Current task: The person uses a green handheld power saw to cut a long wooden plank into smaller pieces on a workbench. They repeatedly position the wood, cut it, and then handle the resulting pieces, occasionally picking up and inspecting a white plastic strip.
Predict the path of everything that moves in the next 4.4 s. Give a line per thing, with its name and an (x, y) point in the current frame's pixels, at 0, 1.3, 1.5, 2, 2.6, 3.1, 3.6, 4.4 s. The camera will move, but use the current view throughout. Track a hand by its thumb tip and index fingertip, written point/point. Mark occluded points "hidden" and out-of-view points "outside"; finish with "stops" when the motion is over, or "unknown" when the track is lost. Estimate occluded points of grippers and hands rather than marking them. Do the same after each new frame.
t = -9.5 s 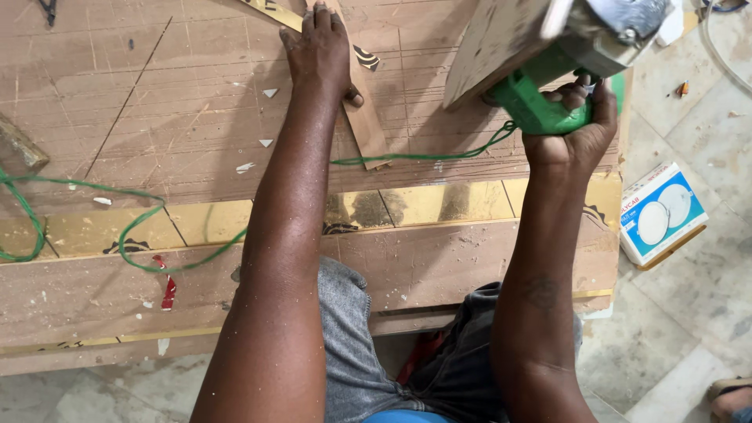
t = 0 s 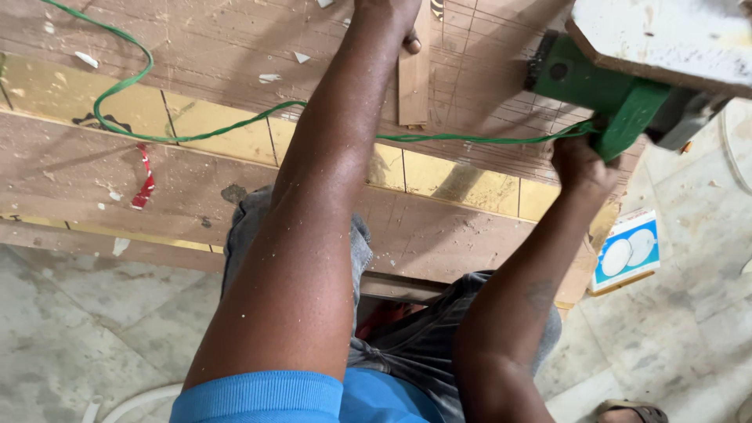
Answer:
green power saw with white base plate: (640, 68) (644, 116) (638, 150) stops
narrow wooden plank: (415, 41) (325, 43) (346, 40) stops
long white strip with gold backing: (437, 8) outside outside outside (335, 87) outside (484, 331) (449, 359)
left hand: (415, 42)/(401, 4) (323, 75)/(307, 31) outside outside (601, 230)/(646, 234) outside (388, 252)/(385, 232) (554, 347)/(603, 348)
right hand: (620, 131)/(622, 125) (580, 150)/(573, 148) (552, 172)/(541, 170) (468, 170)/(469, 170) (473, 238)/(508, 217) outside outside outside

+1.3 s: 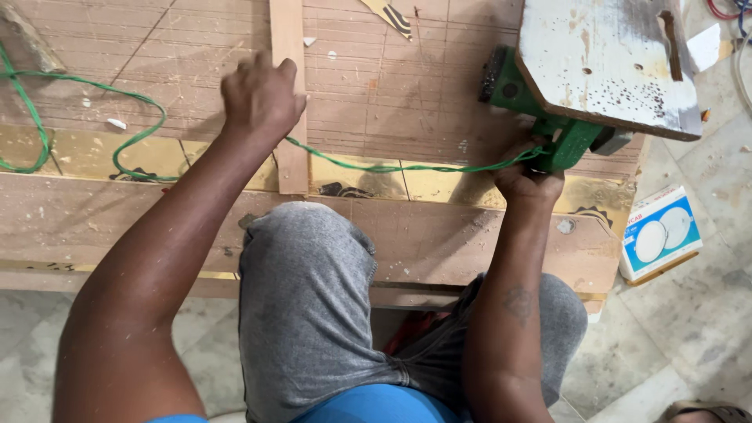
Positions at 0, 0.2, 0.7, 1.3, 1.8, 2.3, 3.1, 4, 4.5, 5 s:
green power saw with white base plate: (593, 85) (596, 116) stops
narrow wooden plank: (289, 76) (306, 70) stops
long white strip with gold backing: (382, 12) (382, 12) (382, 12) (226, 91) (363, 371) (446, 294) (391, 307) (385, 294) (399, 322) (421, 313)
left hand: (302, 105)/(283, 71) (353, 17)/outside outside (523, 185)/(552, 178) (491, 389)/(494, 376) (353, 239)/(349, 222) (525, 308)/(566, 300) (595, 358)/(554, 350) (550, 392)/(588, 383) (572, 381)/(558, 352)
right hand: (556, 129)/(547, 129) (535, 155)/(523, 155) (446, 165)/(449, 166) (438, 220)/(465, 195) outside outside outside (656, 417)/(664, 390) outside/(702, 410) (620, 371)/(654, 362)

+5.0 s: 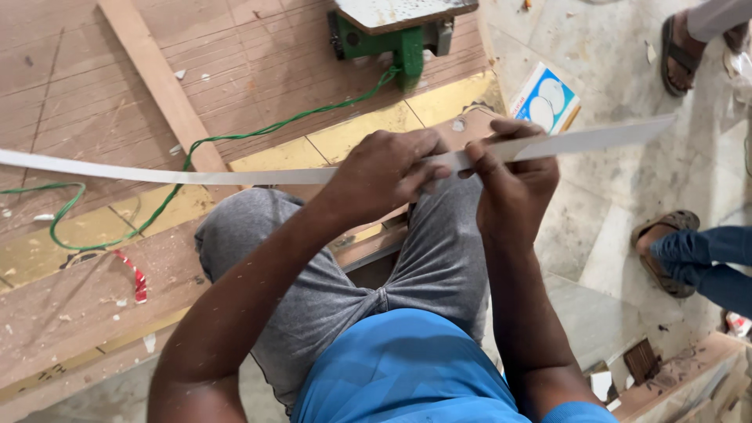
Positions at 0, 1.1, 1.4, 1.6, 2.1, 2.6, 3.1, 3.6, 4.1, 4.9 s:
long white strip with gold backing: (305, 176) (323, 177) (333, 173) (328, 176) (330, 171) (336, 169) (322, 169) (288, 172) (291, 159) (306, 152)
left hand: (448, 172)/(436, 165) (447, 152)/(442, 157) (454, 157)/(448, 155) (454, 159)/(451, 154) (457, 138)/(451, 137) (478, 128)/(470, 128) (483, 117)/(480, 112) outside outside outside
right hand: (477, 148)/(495, 129) (478, 146)/(476, 136) (494, 138)/(480, 130) (515, 131)/(488, 137) (478, 136)/(475, 122) (530, 103)/(516, 100) (547, 82)/(514, 87) outside outside outside

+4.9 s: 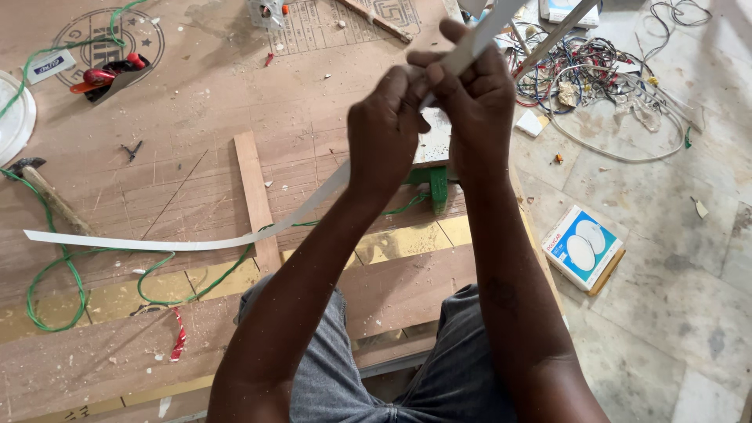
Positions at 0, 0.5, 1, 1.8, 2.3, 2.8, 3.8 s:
long white strip with gold backing: (320, 195) (328, 200) (360, 201) (359, 175) (380, 148) (344, 189) (274, 192)
left hand: (424, 81)/(427, 88) (420, 103)/(419, 110) (432, 100)/(445, 97) (413, 139)/(422, 141) (400, 150)/(387, 154) (140, 244)/(134, 233) outside
right hand: (447, 67)/(454, 37) (488, 38)/(461, 44) (475, 61)/(427, 58) (569, 35)/(521, 30) (561, 45)/(510, 53) (627, 71)/(616, 55) (347, 110)/(322, 121)

